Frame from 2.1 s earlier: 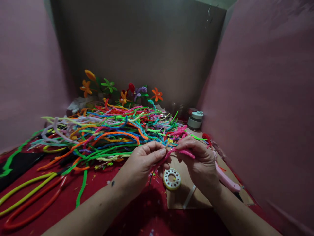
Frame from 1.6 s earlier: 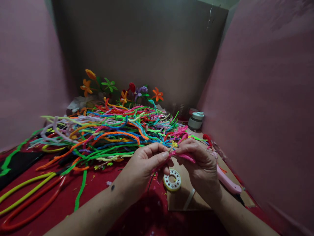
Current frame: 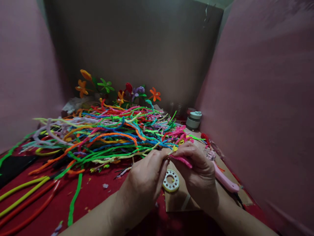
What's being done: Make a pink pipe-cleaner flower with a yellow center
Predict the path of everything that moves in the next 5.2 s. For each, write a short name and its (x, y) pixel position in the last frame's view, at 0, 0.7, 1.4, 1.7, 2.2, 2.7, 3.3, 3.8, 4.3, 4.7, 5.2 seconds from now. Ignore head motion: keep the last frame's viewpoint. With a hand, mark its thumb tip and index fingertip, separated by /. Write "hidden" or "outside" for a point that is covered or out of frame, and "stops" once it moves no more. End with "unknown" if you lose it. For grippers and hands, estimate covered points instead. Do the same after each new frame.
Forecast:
pink pipe-cleaner flower with yellow center and green stem: (172, 155) (162, 148) (148, 134) (149, 135) (150, 134) (150, 136) (160, 143) (162, 144) (161, 144) (158, 142) (138, 127)
pink pipe-cleaner petal: hidden hidden hidden hidden (183, 134) (183, 131) (178, 146) (180, 149) (180, 147) (176, 144) (153, 126)
pink hot glue gun: (221, 176) (221, 176) (221, 176) (221, 176) (221, 176) (221, 176) (221, 176) (221, 176) (213, 166) (241, 157) (185, 138)
left hand: (166, 166)/(174, 158) (164, 148)/(166, 153) (157, 138)/(157, 145) (156, 138)/(157, 143) (154, 139)/(158, 145) (156, 139)/(158, 145) (166, 149)/(168, 157) (166, 151)/(168, 158) (165, 150)/(167, 156) (163, 146)/(164, 152) (143, 131)/(144, 136)
right hand: (173, 159)/(174, 158) (183, 152)/(188, 142) (223, 126)/(226, 121) (191, 139)/(189, 139) (189, 140)/(183, 136) (186, 134)/(185, 136) (182, 149)/(182, 147) (204, 151)/(199, 148) (215, 171)/(214, 158) (244, 168)/(226, 159) (192, 150)/(177, 136)

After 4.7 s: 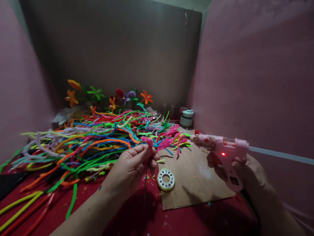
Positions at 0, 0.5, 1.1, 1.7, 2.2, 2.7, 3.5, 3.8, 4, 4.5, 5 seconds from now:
pink pipe-cleaner flower with yellow center and green stem: (149, 144) (128, 131) (132, 133) (133, 134) (133, 133) (134, 133) (130, 132) (132, 132) (132, 132) (141, 141) (147, 145)
pink pipe-cleaner petal: (165, 144) (142, 129) (146, 132) (146, 133) (146, 133) (146, 133) (145, 130) (147, 131) (148, 132) (161, 139) (164, 146)
pink hot glue gun: (223, 149) (165, 137) (167, 142) (170, 143) (172, 144) (172, 144) (195, 151) (203, 157) (201, 157) hidden hidden
left hand: (153, 147)/(155, 152) (133, 135)/(134, 139) (136, 137)/(139, 142) (137, 137)/(139, 142) (137, 138)/(139, 143) (137, 137)/(140, 143) (135, 137)/(136, 139) (137, 137)/(137, 141) (137, 138)/(138, 141) (146, 146)/(148, 148) (150, 147)/(153, 152)
right hand: (228, 159)/(214, 152) (177, 148)/(166, 136) (179, 153)/(171, 142) (181, 154)/(177, 143) (180, 155)/(178, 142) (179, 153)/(174, 139) (199, 157)/(204, 154) (202, 159)/(209, 158) (202, 160)/(208, 160) (167, 148)/(166, 134) (169, 146)/(170, 143)

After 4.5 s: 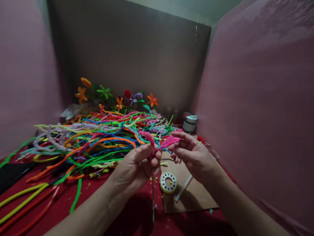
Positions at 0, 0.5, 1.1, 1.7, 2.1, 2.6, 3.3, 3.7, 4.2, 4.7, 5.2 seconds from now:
pink pipe-cleaner flower with yellow center and green stem: (151, 142) (155, 146) (163, 152) (166, 154) (167, 155) (168, 154) (161, 147) (162, 147) (164, 149) (164, 149) (161, 151)
pink pipe-cleaner petal: (169, 142) (172, 148) (179, 151) (180, 155) (180, 156) (180, 156) (165, 150) (158, 148) (160, 148) (157, 149) (152, 151)
left hand: (155, 146)/(157, 149) (158, 148)/(161, 153) (165, 156)/(169, 166) (167, 159)/(173, 172) (167, 159)/(174, 171) (170, 159)/(172, 176) (167, 156)/(173, 162) (166, 155)/(171, 164) (169, 158)/(175, 154) (169, 163)/(169, 161) (167, 164)/(165, 162)
right hand: (175, 151)/(173, 137) (177, 149)/(178, 145) (173, 158)/(175, 153) (174, 162)/(175, 160) (176, 161)/(176, 160) (176, 160)/(176, 160) (180, 161)/(182, 149) (164, 166)/(159, 170) (166, 167)/(161, 169) (168, 165)/(164, 174) (162, 173)/(161, 183)

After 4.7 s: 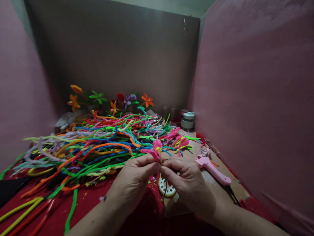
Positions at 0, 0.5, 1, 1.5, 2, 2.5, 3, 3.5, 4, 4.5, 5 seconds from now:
pink pipe-cleaner flower with yellow center and green stem: (157, 152) (153, 155) (149, 144) (149, 144) (158, 152) (158, 153) (156, 150) (152, 149) (129, 137) (128, 137) (116, 138)
pink pipe-cleaner petal: (150, 153) (143, 155) (141, 141) (142, 141) (151, 152) (154, 152) (150, 147) (148, 146) (124, 134) (123, 134) (112, 135)
pink pipe-cleaner petal: hidden hidden hidden (177, 133) (170, 144) (176, 159) (174, 147) (169, 142) (143, 132) (144, 129) (133, 129)
pink hot glue gun: (207, 164) (207, 164) (207, 164) (207, 164) (207, 164) (208, 164) (208, 164) (226, 154) (170, 135) (171, 145) (158, 139)
left hand: (163, 166)/(163, 165) (159, 168)/(158, 166) (154, 156)/(154, 158) (153, 155)/(154, 157) (162, 165)/(166, 158) (165, 167)/(167, 166) (164, 163)/(166, 159) (160, 160)/(162, 157) (135, 144)/(134, 140) (134, 144)/(133, 142) (122, 143)/(120, 140)
right hand: (162, 169)/(159, 178) (156, 179)/(155, 189) (189, 134)/(184, 133) (185, 132)/(180, 131) (174, 144)/(174, 139) (183, 158)/(184, 154) (209, 168)/(209, 154) (226, 165)/(214, 155) (174, 151)/(167, 158) (171, 156)/(166, 160) (158, 152)/(156, 159)

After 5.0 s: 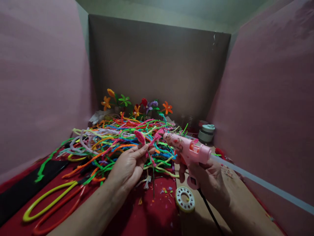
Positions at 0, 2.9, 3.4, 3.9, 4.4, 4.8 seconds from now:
pink pipe-cleaner flower with yellow center and green stem: (143, 140) (146, 141) (149, 142) (151, 143) (166, 156) (170, 159)
pink pipe-cleaner petal: (140, 137) (142, 138) (145, 138) (147, 139) (163, 151) (167, 155)
pink pipe-cleaner petal: (158, 134) (161, 137) (166, 137) (168, 140) (187, 158) (195, 165)
pink hot glue gun: (189, 149) hidden (230, 183) (228, 184) hidden hidden
left hand: (147, 146)/(147, 143) (150, 150)/(150, 146) (155, 153)/(151, 146) (158, 156)/(154, 149) (171, 170)/(173, 164) (173, 175)/(176, 168)

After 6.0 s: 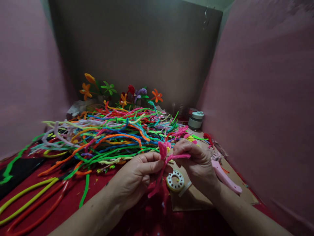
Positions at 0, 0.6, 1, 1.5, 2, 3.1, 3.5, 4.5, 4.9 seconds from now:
pink pipe-cleaner flower with yellow center and green stem: (166, 151) (169, 154) (172, 157) (173, 159) (173, 159) (162, 148) (167, 152) (163, 160) (162, 163)
pink pipe-cleaner petal: (162, 149) (165, 152) (166, 155) (165, 158) (165, 157) (150, 147) (154, 151) (151, 173) (151, 178)
pink pipe-cleaner petal: (180, 157) (182, 162) (184, 169) (186, 172) (185, 172) (170, 151) (177, 157) (176, 169) (173, 175)
left hand: (166, 163)/(164, 164) (168, 165)/(167, 164) (169, 168)/(167, 169) (170, 170)/(170, 173) (170, 172)/(168, 172) (165, 159)/(170, 150) (167, 164)/(170, 166) (169, 169)/(168, 174) (176, 173)/(176, 169)
right hand: (174, 157)/(176, 159) (178, 161)/(178, 164) (182, 166)/(179, 168) (183, 169)/(181, 171) (182, 171)/(180, 171) (164, 167)/(156, 173) (167, 173)/(159, 172) (177, 173)/(171, 176) (177, 172)/(171, 178)

